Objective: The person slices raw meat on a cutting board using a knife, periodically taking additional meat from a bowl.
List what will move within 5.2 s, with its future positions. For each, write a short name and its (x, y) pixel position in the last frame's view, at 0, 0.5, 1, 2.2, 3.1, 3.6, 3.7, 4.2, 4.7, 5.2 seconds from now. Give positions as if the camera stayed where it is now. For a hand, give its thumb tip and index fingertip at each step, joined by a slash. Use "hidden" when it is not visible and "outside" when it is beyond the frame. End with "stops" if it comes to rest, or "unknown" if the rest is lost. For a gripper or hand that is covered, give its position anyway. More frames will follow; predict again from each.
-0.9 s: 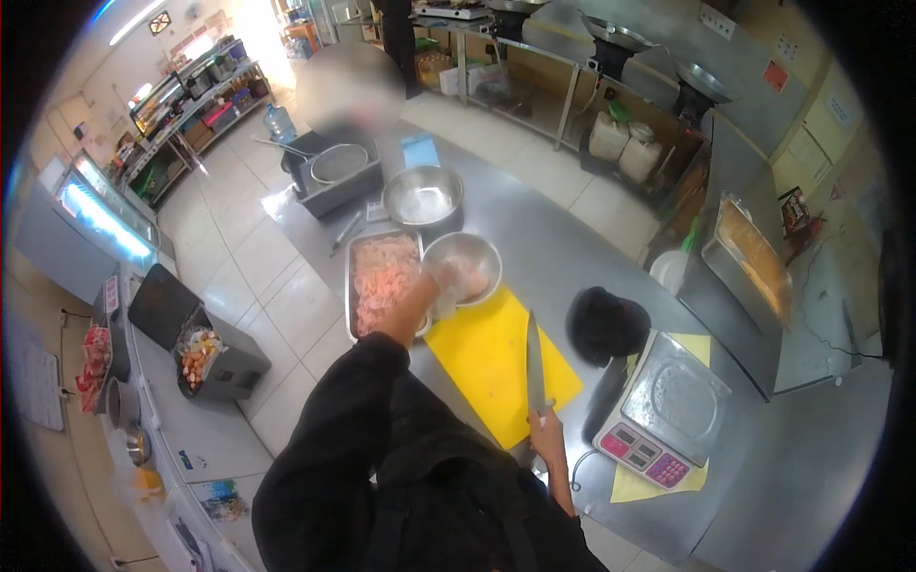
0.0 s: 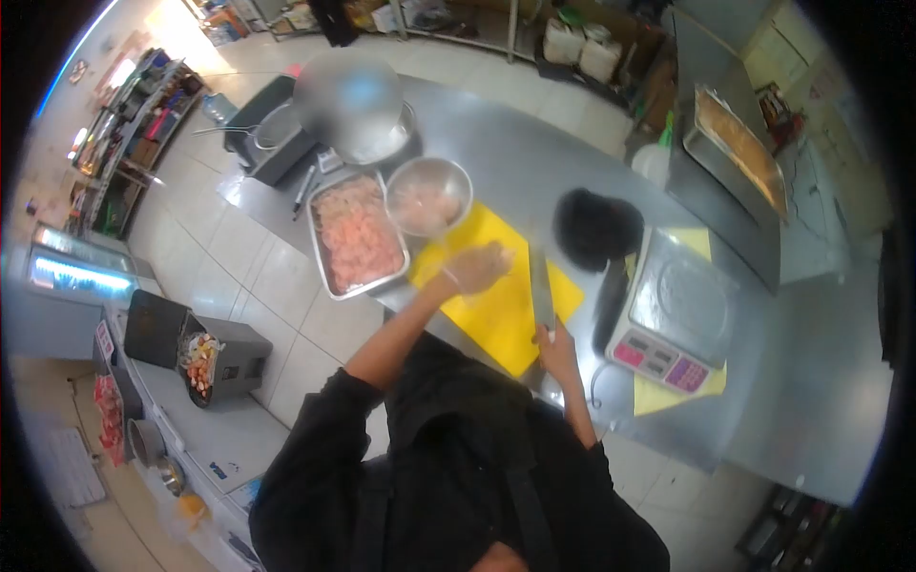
piece of raw meat: (499, 257) (504, 279) (507, 275) (498, 302) (502, 295) (501, 289) (504, 288) (500, 295) (502, 295) (509, 287)
left hand: (511, 267)/(501, 259) (510, 290)/(511, 277) (517, 277)/(516, 275) (474, 310)/(468, 304) (513, 295)/(503, 289) (505, 292)/(506, 286) (508, 289)/(510, 283) (509, 300)/(505, 294) (511, 294)/(497, 297) (475, 288)/(469, 290)
right hand: (541, 325)/(545, 324) (530, 330)/(536, 325) (549, 328)/(551, 330) (551, 344)/(556, 348) (555, 338)/(558, 342) (544, 334)/(548, 337) (545, 334)/(549, 338) (549, 330)/(554, 333) (546, 330)/(550, 330) (547, 328)/(552, 326)

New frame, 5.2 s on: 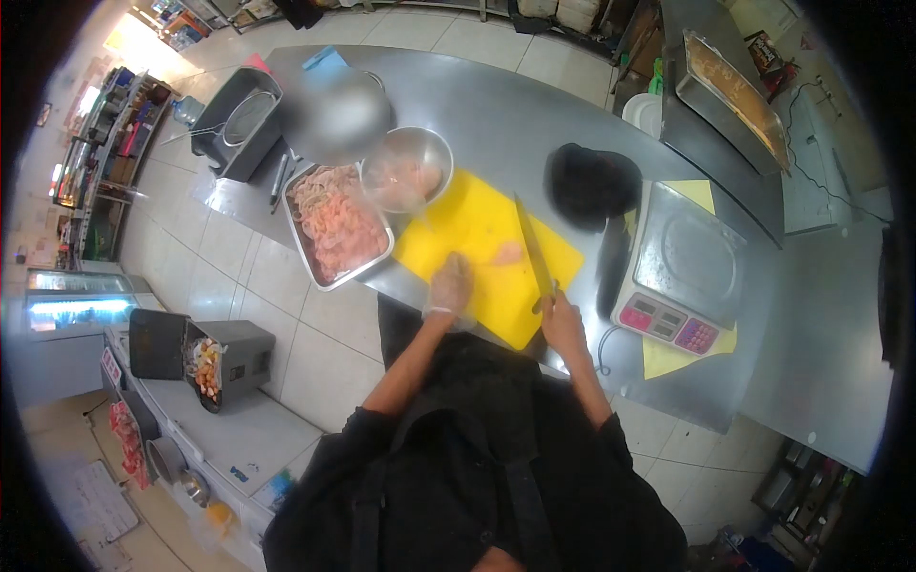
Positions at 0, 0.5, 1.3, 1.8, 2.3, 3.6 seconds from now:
large kitchen knife: (534, 255) (525, 264) (546, 244) (524, 260) (521, 306) (526, 260)
piece of raw meat: (502, 256) (503, 256) (509, 277) (495, 283) (513, 275) (503, 281)
left hand: (466, 261)/(461, 264) (509, 261)/(505, 254) (516, 275)/(498, 275) (468, 282)/(464, 278) (494, 294)/(499, 285) (494, 295)/(496, 277)
right hand: (546, 298)/(552, 294) (544, 306)/(551, 307) (551, 288)/(553, 286) (542, 308)/(549, 306) (542, 356)/(544, 350) (537, 308)/(546, 307)

